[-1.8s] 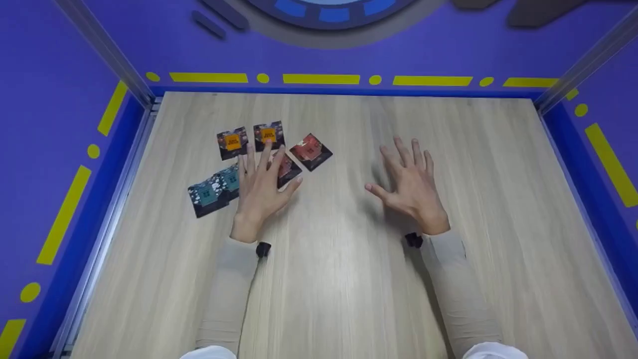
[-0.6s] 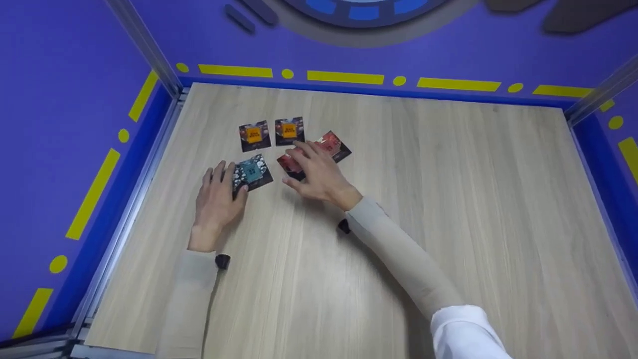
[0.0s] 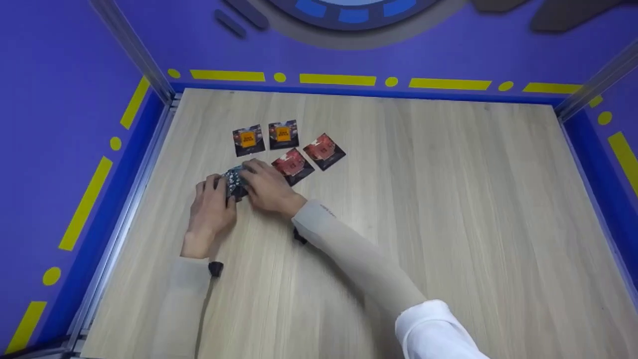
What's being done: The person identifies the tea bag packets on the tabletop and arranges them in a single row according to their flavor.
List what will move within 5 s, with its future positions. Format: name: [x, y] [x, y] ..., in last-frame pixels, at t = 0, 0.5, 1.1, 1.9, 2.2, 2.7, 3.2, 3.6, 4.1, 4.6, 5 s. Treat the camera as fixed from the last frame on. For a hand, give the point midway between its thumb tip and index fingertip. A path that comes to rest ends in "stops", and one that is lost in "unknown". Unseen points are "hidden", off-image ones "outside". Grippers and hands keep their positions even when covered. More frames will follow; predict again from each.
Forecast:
teal tea bag packet: [247, 178] [246, 178] [249, 181] [264, 194] [268, 198] [279, 204] [295, 206] [313, 206] [349, 199] [388, 192] [418, 191]
right hand: [247, 183] [245, 186] [250, 190] [265, 204] [269, 207] [278, 214] [293, 216] [312, 215] [347, 209] [384, 199] [412, 196]

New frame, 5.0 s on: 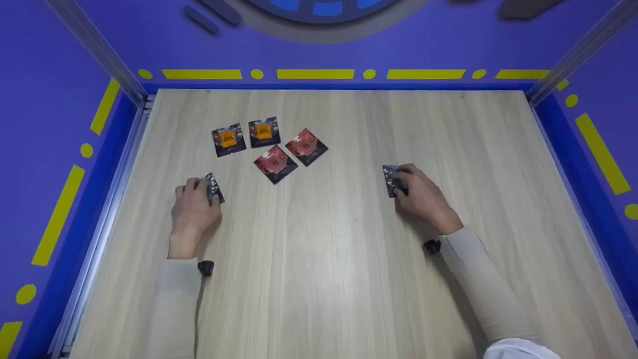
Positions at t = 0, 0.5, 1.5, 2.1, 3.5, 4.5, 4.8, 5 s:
teal tea bag packet: [401, 181] [431, 181] hidden [451, 184] stops
teal tea bag packet: [204, 191] [204, 191] [217, 195] [237, 197] [281, 200] [340, 189] [355, 185] [365, 183]
left hand: [216, 192] [217, 192] [230, 195] [251, 199] [297, 203] [356, 192] [371, 188] [379, 186]
right hand: [396, 186] [427, 186] unknown

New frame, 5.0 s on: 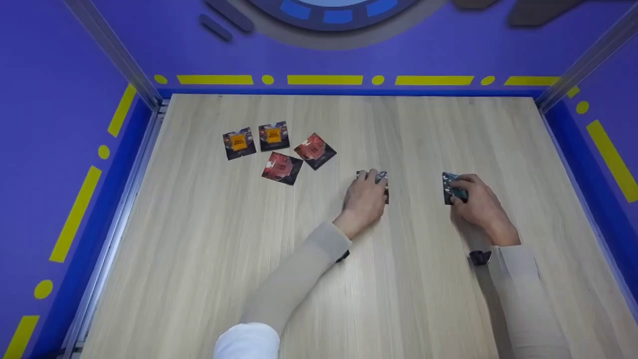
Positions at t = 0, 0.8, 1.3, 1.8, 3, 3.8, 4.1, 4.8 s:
teal tea bag packet: [373, 187] [406, 186] [418, 186] [426, 187] stops
left hand: [387, 191] [419, 189] [432, 189] [441, 191] [416, 178] [362, 158] [346, 154] [329, 152]

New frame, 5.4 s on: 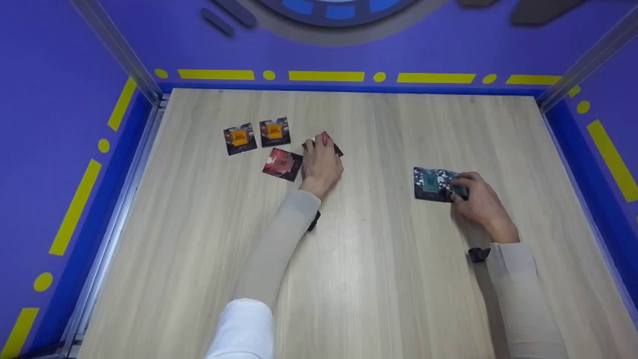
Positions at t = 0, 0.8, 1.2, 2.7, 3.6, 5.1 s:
red tea bag packet: [323, 149] [346, 157] [356, 163] [393, 180] [398, 180] [399, 180]
left hand: [337, 152] [359, 163] [370, 169] [407, 184] [412, 186] [366, 167]

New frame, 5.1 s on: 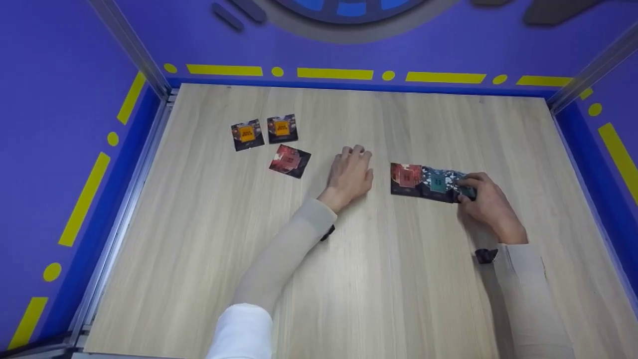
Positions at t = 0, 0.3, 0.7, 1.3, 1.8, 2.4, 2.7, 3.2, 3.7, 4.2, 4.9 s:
red tea bag packet: [289, 161] [289, 161] [289, 161] [290, 162] [296, 162] [298, 162] [303, 162] [315, 164] [332, 168] [344, 170] [362, 173]
left hand: [373, 166] [348, 162] [316, 159] [303, 161] [307, 164] [312, 165] [315, 165] [327, 169] [343, 172] [357, 175] [374, 179]

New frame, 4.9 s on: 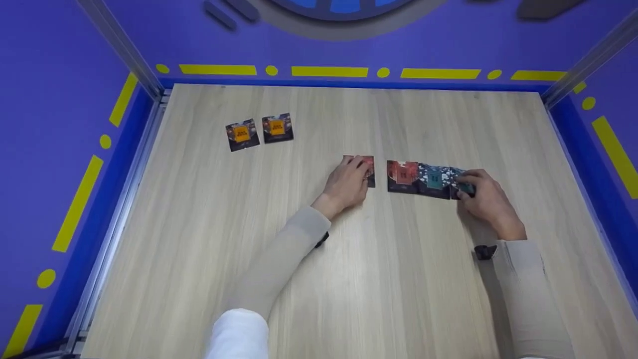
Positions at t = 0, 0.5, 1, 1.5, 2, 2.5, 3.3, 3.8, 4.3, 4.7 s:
red tea bag packet: [359, 171] [368, 173] stops
orange tea bag packet: [277, 128] [277, 128] [277, 128] [277, 128] [277, 128] [277, 128] [277, 128] [280, 130] [284, 136] [288, 142]
left hand: [370, 177] [380, 178] [383, 181] [380, 176] [344, 150] [303, 130] [291, 131] [293, 133] [298, 140] [302, 146]

